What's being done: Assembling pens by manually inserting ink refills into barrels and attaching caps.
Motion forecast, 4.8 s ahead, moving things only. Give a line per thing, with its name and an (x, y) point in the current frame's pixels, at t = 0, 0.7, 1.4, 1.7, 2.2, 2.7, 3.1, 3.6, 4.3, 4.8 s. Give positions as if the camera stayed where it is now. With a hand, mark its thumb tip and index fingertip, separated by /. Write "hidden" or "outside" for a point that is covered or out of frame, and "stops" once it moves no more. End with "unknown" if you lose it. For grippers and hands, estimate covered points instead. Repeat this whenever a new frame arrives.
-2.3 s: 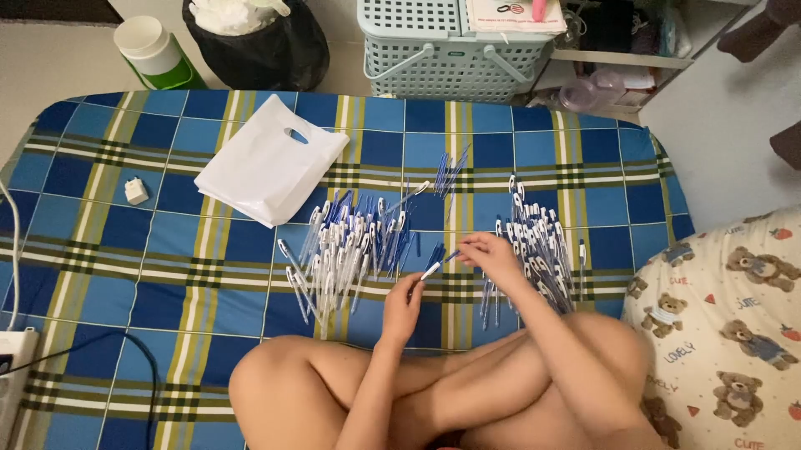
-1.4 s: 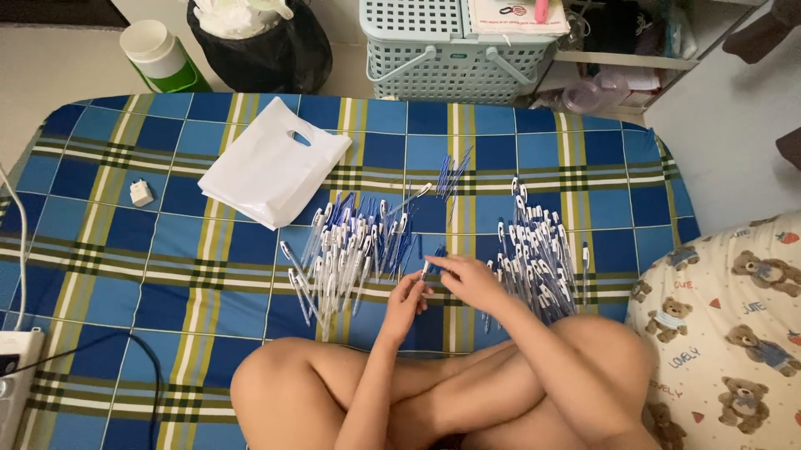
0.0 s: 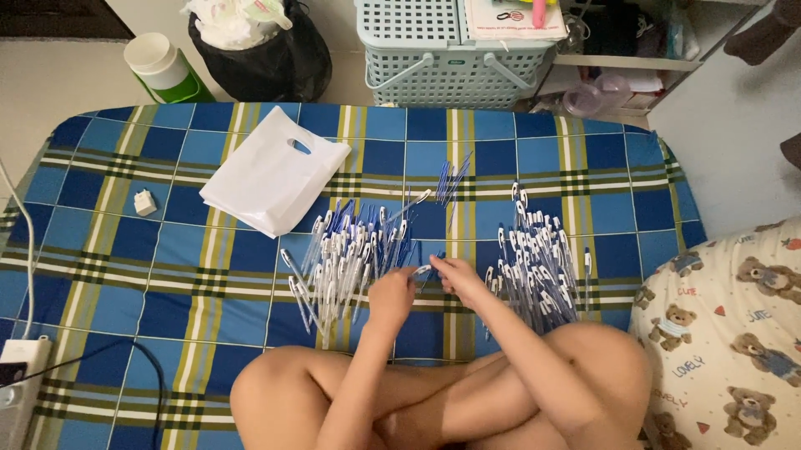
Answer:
clear pen barrel with white clip: (418, 271) (418, 255) (394, 278) (382, 278) (379, 278) (377, 277) (383, 273) (390, 278) (405, 284) (401, 279)
thin blue ink refill: hidden (435, 265) (434, 256) (428, 264) (416, 277) (414, 280) (428, 277) (430, 272) (421, 270) hidden
left hand: (410, 279)/(417, 269) (401, 259)/(409, 259) (393, 290)/(392, 280) (384, 288)/(387, 285) (386, 286)/(391, 282) (383, 286)/(387, 283) (381, 276)/(383, 274) (390, 285)/(387, 277) (404, 288)/(404, 283) (398, 283)/(404, 275)
right hand: (429, 255)/(430, 270) (440, 250)/(436, 261) (451, 255)/(444, 245) (442, 258)/(443, 259) (435, 268)/(433, 271) (428, 276)/(424, 275) (430, 266)/(429, 264) (437, 256)/(437, 258) (428, 264)/(426, 267) (443, 260)/(430, 249)

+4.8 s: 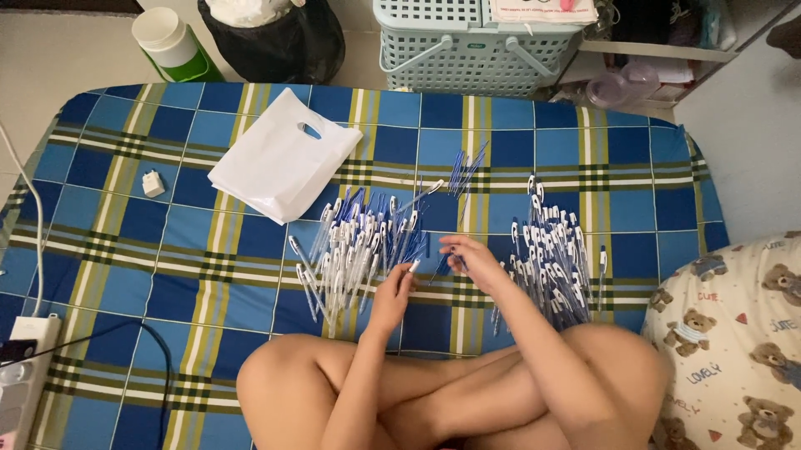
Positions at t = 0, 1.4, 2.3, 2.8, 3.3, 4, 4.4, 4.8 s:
clear pen barrel with white clip: (412, 270) (419, 274) (419, 275) (523, 237) hidden hidden hidden hidden
left hand: (409, 274)/(415, 266) (415, 278)/(421, 273) (414, 281)/(419, 263) (406, 275)/(406, 268) (385, 270)/(386, 268) (403, 276)/(409, 278) (414, 278)/(424, 277) (422, 279)/(433, 278)
right hand: (456, 253)/(442, 241) (430, 256)/(431, 250) (421, 267)/(421, 257) (514, 245)/(516, 236) (426, 275)/(424, 273) (447, 247)/(447, 242) (452, 239)/(453, 237) (447, 244)/(449, 244)

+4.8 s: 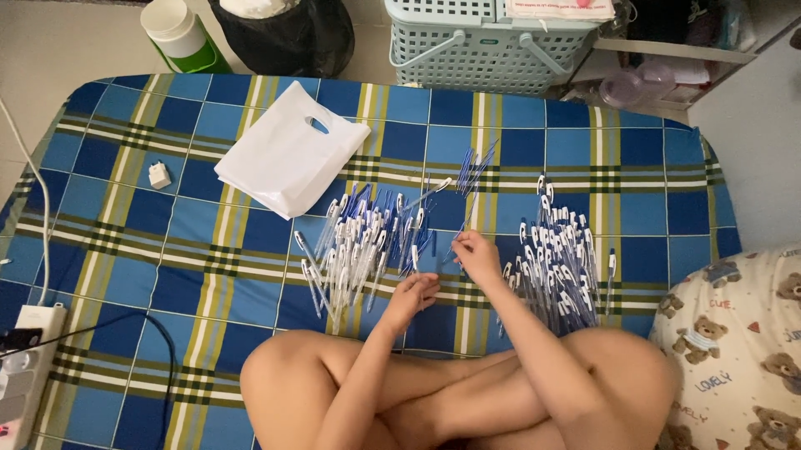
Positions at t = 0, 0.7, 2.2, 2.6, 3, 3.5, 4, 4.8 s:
clear pen barrel with white clip: (416, 262) (416, 260) (431, 269) stops
right hand: (453, 243)/(456, 242) (455, 242)/(457, 240) (458, 235)/(469, 224) (460, 233)/(471, 225) (450, 240)/(464, 225) (444, 234)/(439, 237) (444, 253)/(450, 248) (448, 237)/(455, 238)

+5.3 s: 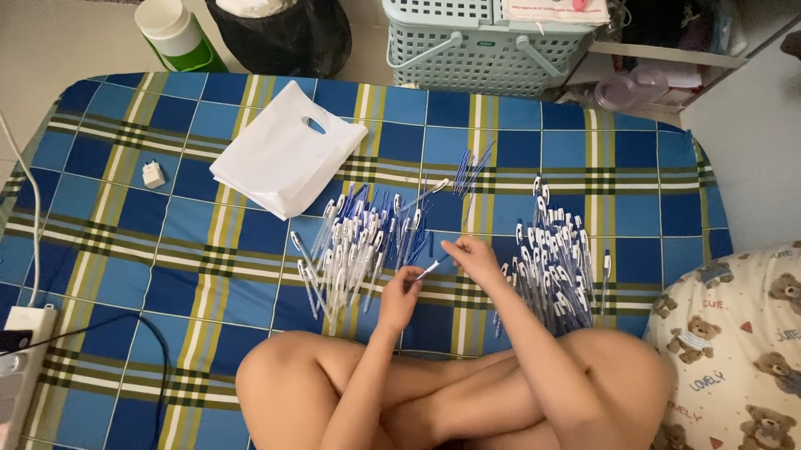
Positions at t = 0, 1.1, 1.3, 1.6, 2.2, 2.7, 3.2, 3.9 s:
clear pen barrel with white clip: (425, 271) (427, 273) (433, 268) (524, 236) hidden hidden hidden hidden
clear pen barrel with white clip: hidden hidden hidden hidden (398, 247) (403, 247) (404, 253) (410, 263)
left hand: (419, 282)/(423, 272) (421, 283)/(426, 275) (433, 280)/(433, 271) (404, 269)/(402, 262) (396, 276)/(393, 260) (401, 272)/(401, 267) (400, 275)/(400, 270) (413, 280)/(410, 280)
right hand: (441, 243)/(450, 258) (430, 256)/(439, 266) (431, 261)/(435, 249) (515, 233)/(523, 216) (439, 231)/(432, 224) (433, 222)/(431, 219) (451, 247)/(445, 240) (465, 213)/(475, 224)

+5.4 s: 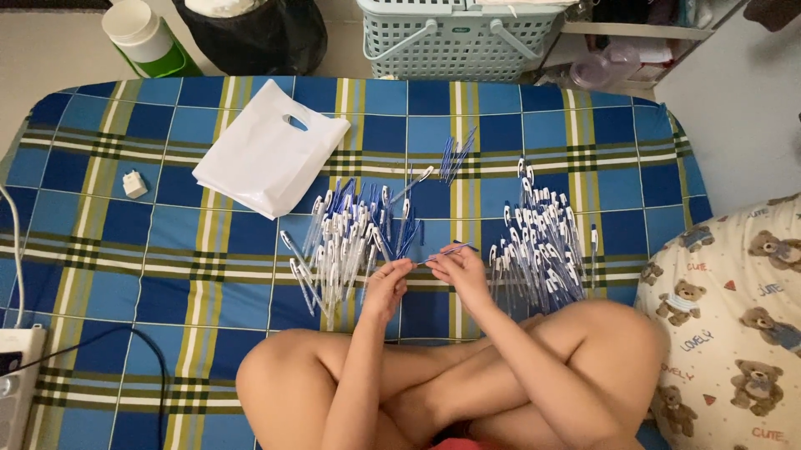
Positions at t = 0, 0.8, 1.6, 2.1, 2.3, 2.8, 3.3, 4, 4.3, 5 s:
clear pen barrel with white clip: (383, 250) (431, 262) (435, 263) (430, 260) (427, 259) (429, 260) (430, 261) (430, 262) (432, 262) hidden
thin blue ink refill: (438, 255) (467, 233) (463, 232) hidden hidden hidden hidden hidden hidden hidden
blue pen cap: hidden hidden hidden (462, 244) (461, 246) (452, 237) (446, 242) (441, 249) (440, 249) hidden
left hand: (412, 263)/(412, 257) (429, 270)/(435, 266) (432, 274)/(437, 268) (426, 269)/(431, 268) (423, 267)/(431, 264) (421, 271)/(429, 265) (419, 270)/(430, 267) (422, 270)/(432, 271) (426, 268)/(436, 267) (379, 264)/(383, 260)
right hand: (436, 255)/(441, 250) (462, 232)/(492, 214) (452, 239)/(476, 217) (472, 245)/(470, 237) (462, 250)/(463, 245) (454, 231)/(454, 219) (449, 235)/(446, 229) (439, 246)/(432, 241) (437, 245)/(434, 234) (424, 241)/(430, 243)

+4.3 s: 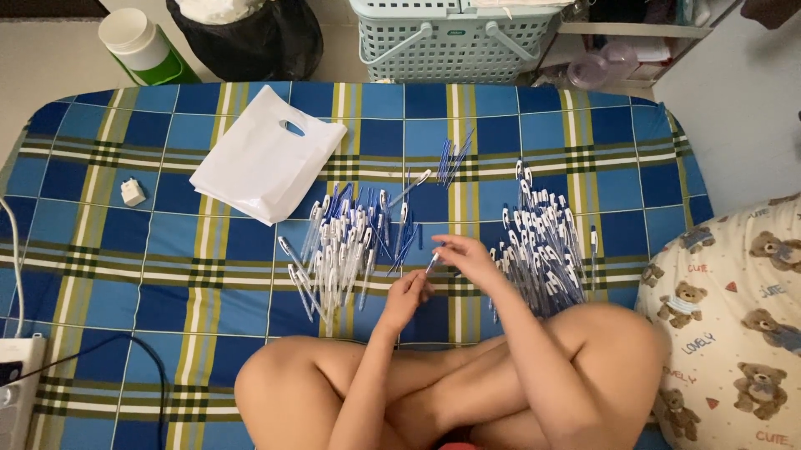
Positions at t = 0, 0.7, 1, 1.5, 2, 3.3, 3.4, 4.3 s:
clear pen barrel with white clip: hidden hidden (371, 262) (375, 264) (391, 270) (404, 271) (405, 271) (417, 271)
thin blue ink refill: hidden hidden (403, 255) (427, 252) (425, 265) (438, 254) stops
left hand: (425, 271)/(436, 270) (378, 268)/(382, 264) (369, 273)/(372, 272) (376, 279)/(367, 262) (398, 272)/(396, 271) (420, 276)/(418, 271) stops
right hand: (435, 249)/(432, 237) (423, 244)/(428, 246) (399, 248)/(409, 254) (433, 239)/(434, 237) (418, 254)/(425, 261) (458, 236)/(454, 239) (455, 236)/(452, 242) (457, 232)/(455, 236)

